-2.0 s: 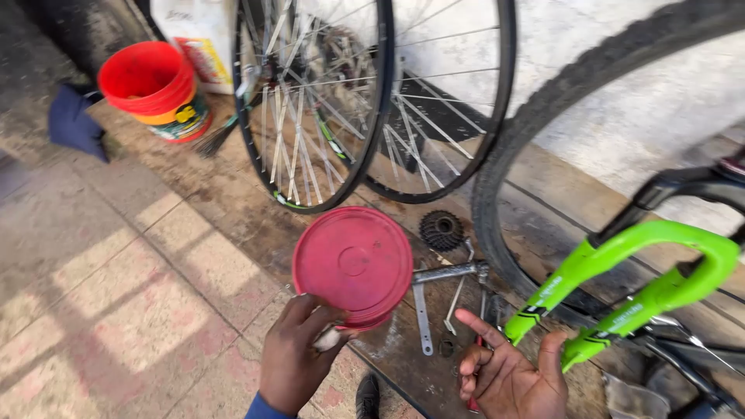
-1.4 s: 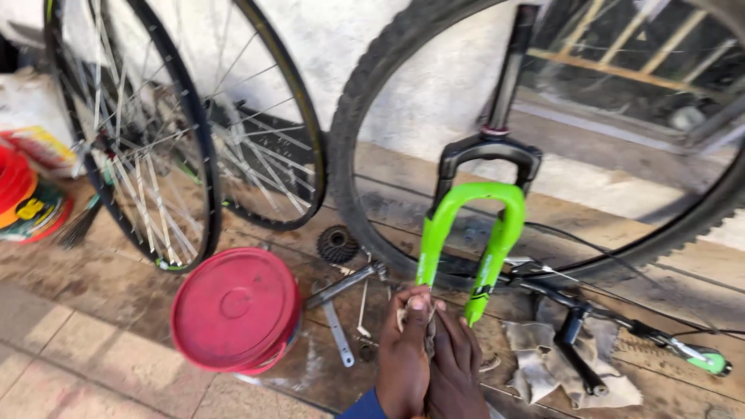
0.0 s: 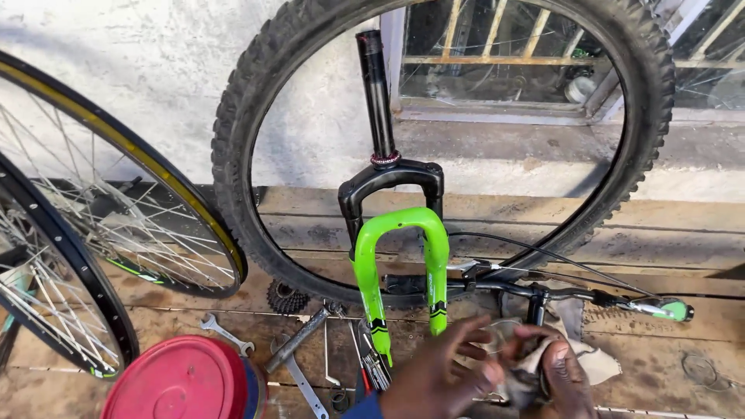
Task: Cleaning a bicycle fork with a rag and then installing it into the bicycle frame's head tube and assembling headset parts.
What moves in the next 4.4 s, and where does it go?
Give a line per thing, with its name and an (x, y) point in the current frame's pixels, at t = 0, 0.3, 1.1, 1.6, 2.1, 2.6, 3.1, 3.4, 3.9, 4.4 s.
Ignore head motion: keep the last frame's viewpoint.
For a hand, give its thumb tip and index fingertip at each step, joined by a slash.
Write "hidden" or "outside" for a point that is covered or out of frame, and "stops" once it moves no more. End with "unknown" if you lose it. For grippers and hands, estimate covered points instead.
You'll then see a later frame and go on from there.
green and black bicycle fork: (392, 192) (392, 192) (392, 192) (410, 205) (502, 280) (478, 278) (495, 301) (491, 289) (490, 273) (505, 254)
dirty grey rag: (518, 355) (448, 318) (550, 346) (560, 348) (541, 322) (521, 384) (549, 358) (557, 358) (550, 372) (534, 302)
left hand: (501, 368)/(489, 318) (464, 305)/(468, 297) (373, 267)/(340, 253) (388, 225)/(390, 232) (481, 298)/(468, 303) (466, 282)/(451, 295) (487, 293)/(485, 290) (481, 284)/(482, 279) (480, 275)/(473, 267) (494, 271)/(458, 286)
right hand: (557, 343)/(525, 335) outside/(480, 317) (542, 372)/(562, 341) (553, 368)/(570, 351) (538, 314)/(537, 297) (518, 406)/(532, 385) (542, 361)/(527, 319) (520, 360)/(512, 355) (547, 349)/(552, 346) (499, 330)/(536, 288)

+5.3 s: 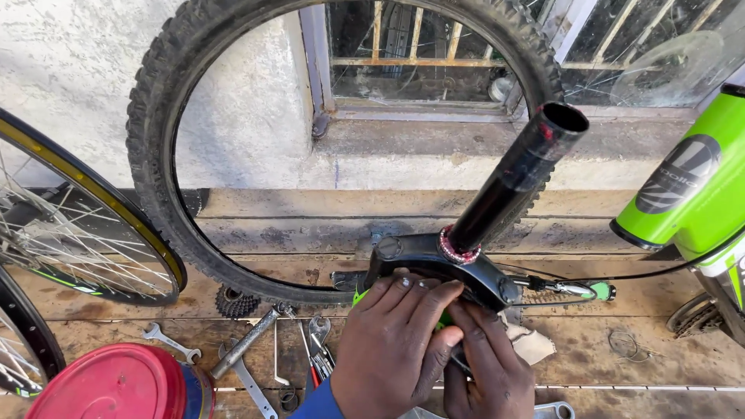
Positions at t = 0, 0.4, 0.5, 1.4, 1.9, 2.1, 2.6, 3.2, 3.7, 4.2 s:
green and black bicycle fork: (447, 268) (404, 261) (403, 275) (388, 289) (399, 275) (400, 265) (401, 266) (401, 254) (406, 238) (398, 250)
dirty grey rag: (466, 332) (453, 353) (450, 349) (452, 344) (453, 341) (442, 357) (446, 359) (450, 362) (432, 324) (425, 319)
left hand: (459, 327)/(461, 284) (426, 311)/(411, 319) (424, 324)/(415, 335) (467, 364)/(424, 265) (470, 339)/(431, 253) (468, 332)/(431, 282) (461, 323)/(419, 294) (448, 310)/(440, 279) (424, 352)/(435, 269) (413, 322)/(421, 284)
right hand: (462, 343)/(450, 303) (461, 354)/(460, 338) (442, 347)/(454, 335) (441, 357)/(432, 310) (451, 365)/(442, 352) (444, 362)/(439, 347) (442, 338)/(442, 335) (437, 355)/(440, 342) (439, 355)/(435, 309) (429, 285)/(457, 254)

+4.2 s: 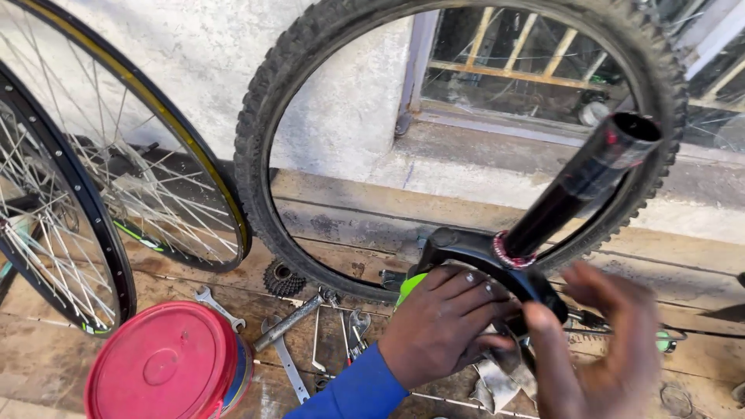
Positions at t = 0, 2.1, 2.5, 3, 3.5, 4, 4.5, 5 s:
green and black bicycle fork: (495, 268) hidden hidden hidden (593, 389) (560, 358) (574, 331) (583, 304)
dirty grey rag: (518, 343) (520, 358) (486, 342) (615, 358) (593, 352) (471, 347) (421, 316) (522, 379)
left hand: (507, 344)/(513, 306) (532, 315)/(565, 317) (486, 330)/(491, 346) (644, 361)/(617, 343) (613, 353)/(601, 319) (468, 323)/(481, 332) (405, 305)/(409, 294) (531, 394)/(531, 358)

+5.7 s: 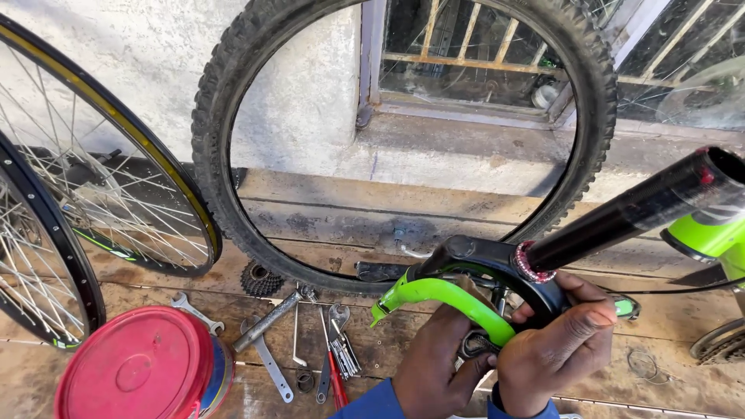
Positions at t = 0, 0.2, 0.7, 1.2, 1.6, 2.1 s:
green and black bicycle fork: (512, 274) (509, 267) (508, 264) (545, 279) (573, 313) (524, 302)
dirty grey rag: (475, 338) (474, 337) (459, 327) (393, 315) (432, 338) (462, 323)
left hand: (495, 354)/(496, 320) (493, 354)/(503, 333) (480, 333)/(473, 325) (392, 315)/(358, 311) (422, 367)/(403, 336) (444, 333)/(436, 304)
right hand: (606, 313)/(560, 281) (606, 308)/(560, 274) (588, 333)/(553, 267) (637, 368)/(584, 277) (634, 383)/(636, 308) (564, 368)/(587, 285)

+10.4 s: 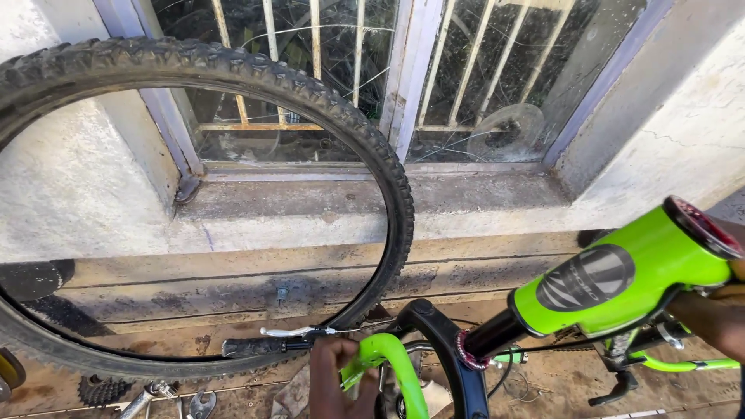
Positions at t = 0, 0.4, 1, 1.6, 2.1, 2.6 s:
green and black bicycle fork: (448, 353) (442, 356) (440, 351) (444, 350) (479, 375) (479, 375)
green bicycle frame: hidden (621, 275) (607, 264) (607, 252) (619, 255) (645, 260)
left hand: (381, 370)/(365, 353) (434, 411)/(441, 408) outside/(438, 417) outside/(434, 417) (499, 405)/(425, 316) (667, 334)/(619, 257)

